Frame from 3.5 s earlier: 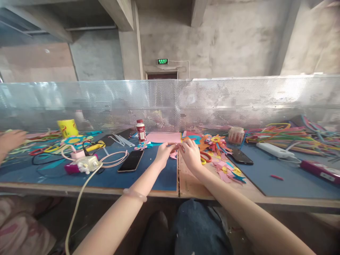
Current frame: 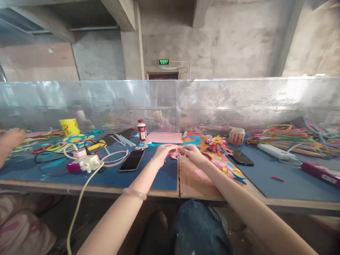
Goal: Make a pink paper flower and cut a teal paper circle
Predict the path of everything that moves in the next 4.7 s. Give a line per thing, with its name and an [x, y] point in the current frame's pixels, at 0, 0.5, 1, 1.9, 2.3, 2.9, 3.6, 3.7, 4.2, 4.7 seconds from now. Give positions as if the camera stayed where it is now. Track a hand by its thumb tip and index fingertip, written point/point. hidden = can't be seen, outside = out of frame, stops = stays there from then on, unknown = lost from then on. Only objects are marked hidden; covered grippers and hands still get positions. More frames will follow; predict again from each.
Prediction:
left hand: [177, 147]/[178, 148] [180, 150]/[179, 152] [177, 149]/[177, 150] [179, 149]/[179, 149] [181, 149]/[180, 151] [180, 149]/[180, 150] [182, 150]/[180, 153] [182, 150]/[180, 153] [182, 150]/[179, 153] [185, 154]/[183, 157]
right hand: [179, 148]/[179, 153] [181, 150]/[182, 155] [178, 153]/[177, 153] [180, 147]/[181, 148] [181, 147]/[182, 147] [180, 148]/[179, 150] [182, 147]/[185, 152] stops

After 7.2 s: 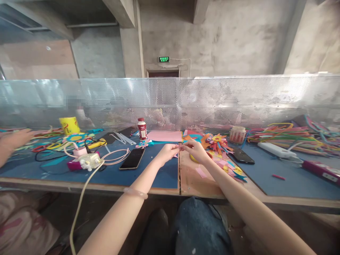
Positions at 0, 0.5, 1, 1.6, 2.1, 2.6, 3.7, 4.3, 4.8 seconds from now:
left hand: [184, 148]/[183, 151] [185, 148]/[181, 154] [184, 150]/[183, 154] [182, 149]/[181, 152] [184, 152]/[183, 155] [185, 152]/[183, 155] [179, 142]/[181, 143] [181, 146]/[182, 145] [181, 146]/[182, 146]

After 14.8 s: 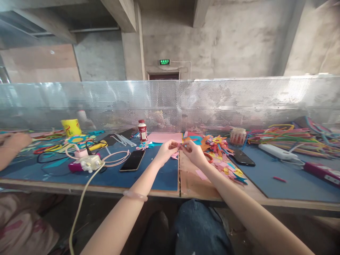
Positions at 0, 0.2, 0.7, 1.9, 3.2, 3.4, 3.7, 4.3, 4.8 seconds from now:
left hand: [180, 148]/[179, 146] [180, 149]/[179, 147] [180, 148]/[180, 147] [179, 145]/[179, 149] [183, 150]/[179, 157] [182, 152]/[180, 158] [181, 150]/[180, 156] stops
right hand: [182, 147]/[183, 147] [182, 147]/[183, 148] [181, 147]/[181, 147] [182, 147]/[184, 150] [184, 154]/[185, 157] [182, 155]/[185, 157] [182, 154]/[183, 156] [182, 147]/[185, 152] [180, 148]/[184, 152]

